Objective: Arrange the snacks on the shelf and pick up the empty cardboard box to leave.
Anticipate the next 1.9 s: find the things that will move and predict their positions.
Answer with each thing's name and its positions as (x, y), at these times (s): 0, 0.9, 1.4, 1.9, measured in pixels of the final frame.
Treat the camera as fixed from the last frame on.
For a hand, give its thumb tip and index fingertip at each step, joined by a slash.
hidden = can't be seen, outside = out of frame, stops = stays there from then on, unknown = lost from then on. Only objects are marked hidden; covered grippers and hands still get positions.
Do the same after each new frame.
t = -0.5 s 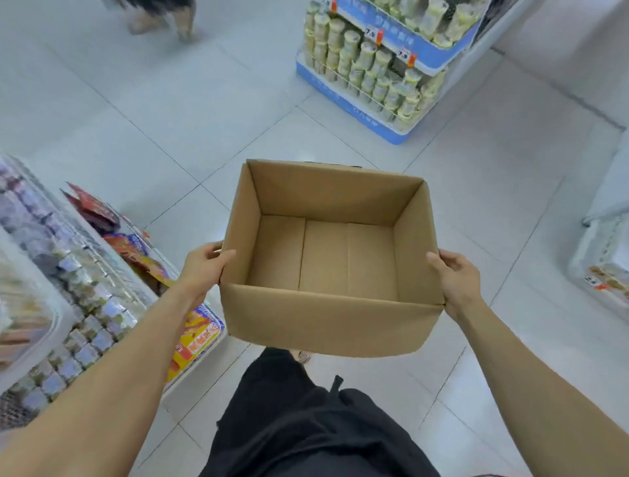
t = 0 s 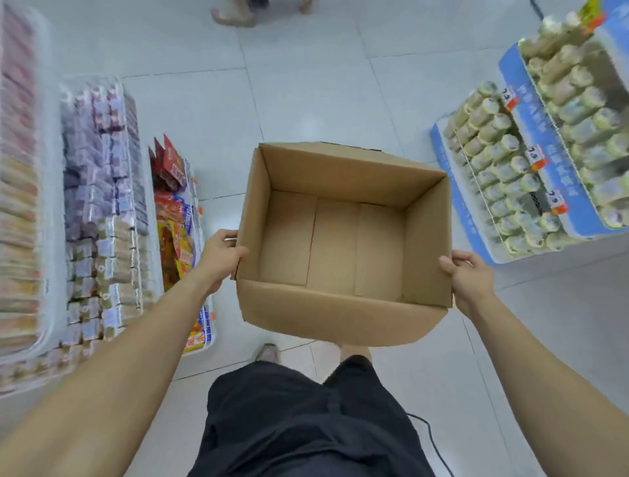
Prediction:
empty brown cardboard box: (344, 246) (265, 169) (257, 190) (243, 200)
left hand: (245, 251)/(242, 236) (267, 230)/(254, 236) (277, 236)/(270, 238) (269, 241)/(264, 244)
right hand: (440, 261)/(447, 257) (286, 118)/(277, 114) (251, 141)/(244, 143) (247, 155)/(239, 154)

